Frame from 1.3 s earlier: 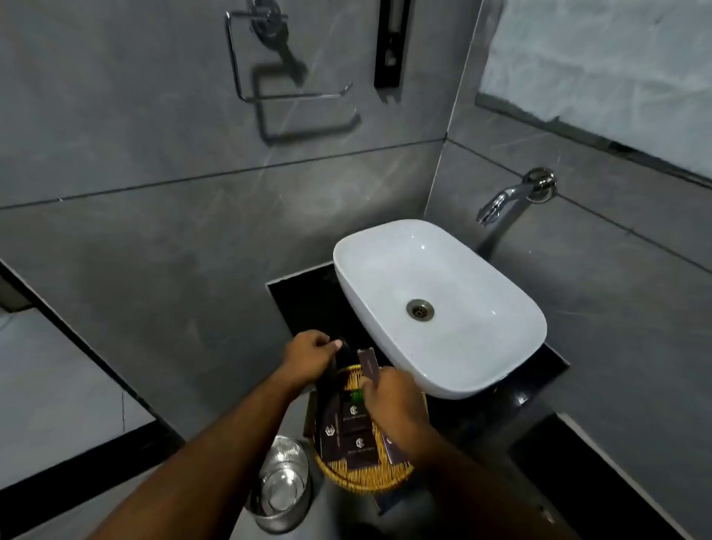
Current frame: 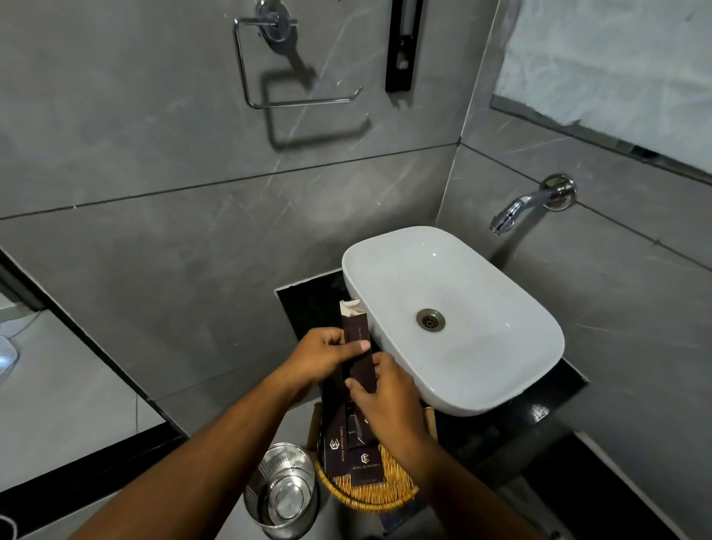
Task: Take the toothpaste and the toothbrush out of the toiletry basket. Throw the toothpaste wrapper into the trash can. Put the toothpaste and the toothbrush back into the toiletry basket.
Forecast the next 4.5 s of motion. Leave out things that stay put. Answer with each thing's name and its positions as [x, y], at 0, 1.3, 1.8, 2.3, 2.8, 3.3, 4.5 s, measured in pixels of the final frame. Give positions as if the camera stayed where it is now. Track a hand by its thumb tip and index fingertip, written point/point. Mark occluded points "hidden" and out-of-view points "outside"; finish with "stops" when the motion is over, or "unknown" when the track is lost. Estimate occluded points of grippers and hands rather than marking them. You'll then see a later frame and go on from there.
long dark brown cardboard box: [359, 356] [341, 347] [340, 344] [276, 362] [260, 418] [284, 471] [284, 471]
small red and blue toothpaste tube: hidden hidden [378, 382] [381, 374] [378, 391] [351, 413] [418, 430]
white toothbrush: hidden hidden hidden [351, 365] [353, 388] [333, 403] [392, 418]
left hand: [368, 342]/[359, 355] [336, 356]/[328, 351] [339, 350]/[323, 337] [283, 376]/[286, 366] [258, 425]/[255, 410] [261, 440]/[249, 436] [388, 415]/[392, 419]
right hand: [347, 377]/[367, 357] [379, 364]/[361, 366] [379, 362]/[369, 368] [384, 370]/[380, 366] [381, 382]/[376, 376] [356, 405]/[352, 394] [421, 415]/[405, 407]

